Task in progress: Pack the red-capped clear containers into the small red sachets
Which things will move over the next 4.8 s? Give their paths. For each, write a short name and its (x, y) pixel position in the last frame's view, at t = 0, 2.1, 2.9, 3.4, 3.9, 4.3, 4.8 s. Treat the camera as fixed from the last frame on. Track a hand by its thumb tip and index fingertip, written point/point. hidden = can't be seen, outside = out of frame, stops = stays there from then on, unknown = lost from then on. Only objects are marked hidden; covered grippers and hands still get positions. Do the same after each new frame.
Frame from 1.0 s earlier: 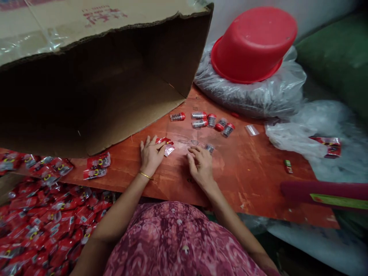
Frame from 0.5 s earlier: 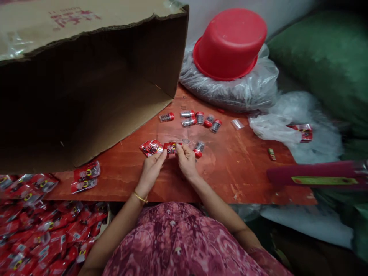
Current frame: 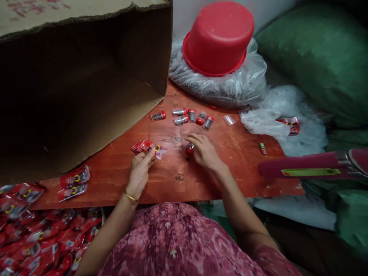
red-capped clear container: (209, 123) (209, 123) (209, 123) (209, 123) (201, 133) (195, 142) (196, 147)
small red sachet: (155, 152) (175, 136) (175, 138) (134, 158) (80, 173) (80, 178) (80, 178)
right hand: (190, 149)/(182, 142) (182, 155)/(179, 152) (174, 157)/(180, 153) (168, 154)/(173, 154) (199, 141)/(195, 135) (186, 154)/(183, 149) (176, 155)/(171, 154)

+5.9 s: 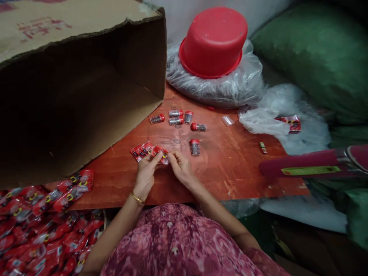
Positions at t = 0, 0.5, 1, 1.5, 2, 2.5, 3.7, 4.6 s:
red-capped clear container: (195, 147) (190, 154) (178, 165) (169, 161) (168, 160) hidden hidden hidden
red-capped clear container: (199, 127) (199, 127) (199, 127) (199, 127) (199, 127) (197, 127) (195, 135) (196, 137)
small red sachet: (162, 155) (162, 153) (163, 156) (163, 153) (162, 153) (98, 166) (111, 162) (111, 162)
small red sachet: hidden hidden hidden hidden hidden (151, 151) (152, 149) (166, 151)
left hand: (164, 151)/(161, 153) (162, 148)/(161, 154) (167, 154)/(163, 155) (169, 152)/(167, 155) (170, 155)/(171, 160) (98, 166)/(107, 163) (155, 151)/(156, 151) (166, 151)/(166, 154)
right hand: (170, 154)/(169, 158) (194, 155)/(189, 153) (181, 165)/(178, 163) (175, 161)/(172, 160) (174, 164)/(175, 164) (192, 128)/(195, 124) (191, 139)/(193, 130) (173, 149)/(171, 157)

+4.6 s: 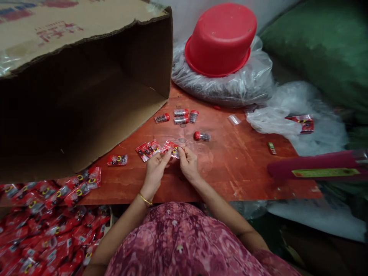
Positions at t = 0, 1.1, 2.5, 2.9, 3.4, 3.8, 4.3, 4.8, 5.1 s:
red-capped clear container: (202, 136) (188, 165) hidden hidden hidden hidden hidden hidden hidden
red-capped clear container: (162, 118) (162, 118) (162, 118) (163, 123) (187, 142) (190, 141) stops
small red sachet: (171, 150) (172, 153) (146, 154) (111, 160) stops
small red sachet: hidden hidden hidden (155, 150) (155, 150) (156, 148) (158, 149) (165, 146) (166, 151)
left hand: (171, 150)/(171, 152) (173, 150)/(172, 153) (153, 157)/(153, 158) (109, 165)/(111, 165) (146, 160)/(145, 156) (156, 148)/(156, 147) (154, 146)/(155, 144) (161, 146)/(165, 147) (167, 148)/(164, 149)
right hand: (178, 148)/(176, 156) (190, 161)/(186, 167) (158, 153)/(164, 156) (162, 128)/(160, 122) (185, 149)/(181, 144) (175, 156)/(171, 155) (171, 152)/(167, 152) (169, 144)/(170, 152) (172, 147)/(171, 152)

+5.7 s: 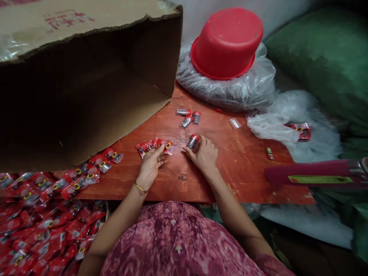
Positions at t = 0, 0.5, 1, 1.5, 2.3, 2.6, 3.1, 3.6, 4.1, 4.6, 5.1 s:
red-capped clear container: (193, 143) (189, 159) (179, 161) (173, 159) hidden hidden hidden hidden hidden hidden hidden
red-capped clear container: (183, 112) (183, 112) (183, 112) (183, 112) (183, 112) (181, 113) (193, 135) stops
small red sachet: (168, 147) (167, 149) (169, 151) (165, 150) (146, 150) (102, 154) hidden hidden hidden hidden hidden
small red sachet: hidden hidden hidden hidden hidden (158, 147) (158, 146) (160, 143) (167, 145) (175, 144) (168, 146)
left hand: (166, 145)/(163, 148) (165, 146)/(164, 149) (170, 148)/(169, 152) (175, 152)/(171, 155) (156, 152)/(156, 153) (101, 154)/(112, 150) (161, 149)/(160, 146) (159, 147)/(161, 143) (164, 146)/(163, 151) (163, 143)/(156, 133) (170, 143)/(167, 146)
right hand: (188, 147)/(200, 138) (193, 160)/(191, 161) (184, 163)/(181, 164) (177, 160)/(175, 164) (162, 149)/(166, 150) (177, 118)/(178, 111) (194, 145)/(193, 137) (169, 146)/(166, 149) (175, 142)/(174, 151) (184, 139)/(182, 147) (185, 133)/(190, 135)

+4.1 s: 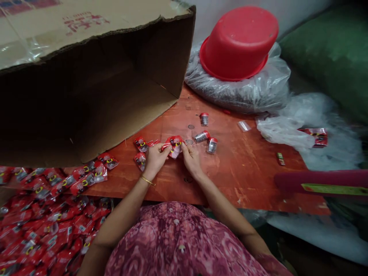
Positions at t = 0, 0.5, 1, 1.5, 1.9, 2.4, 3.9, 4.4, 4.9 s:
red-capped clear container: (202, 136) (202, 136) (203, 136) (208, 135) (203, 150) (191, 173) hidden hidden hidden
small red sachet: (174, 146) (182, 145) (175, 146) (178, 148) (174, 150) (178, 153) (174, 153) (108, 154) (123, 163)
left hand: (171, 146)/(169, 152) (170, 143)/(163, 133) (178, 144)/(174, 147) (179, 146)/(176, 151) (175, 145)/(173, 154) (180, 151)/(178, 156) (184, 157)/(181, 160) (112, 151)/(116, 149) (164, 150)/(162, 148)
right hand: (182, 143)/(181, 152) (192, 140)/(188, 148) (192, 134)/(197, 137) (204, 138)/(210, 136) (207, 148)/(203, 155) (195, 167)/(193, 179) (181, 161)/(183, 163) (207, 141)/(210, 135) (177, 146)/(177, 146)

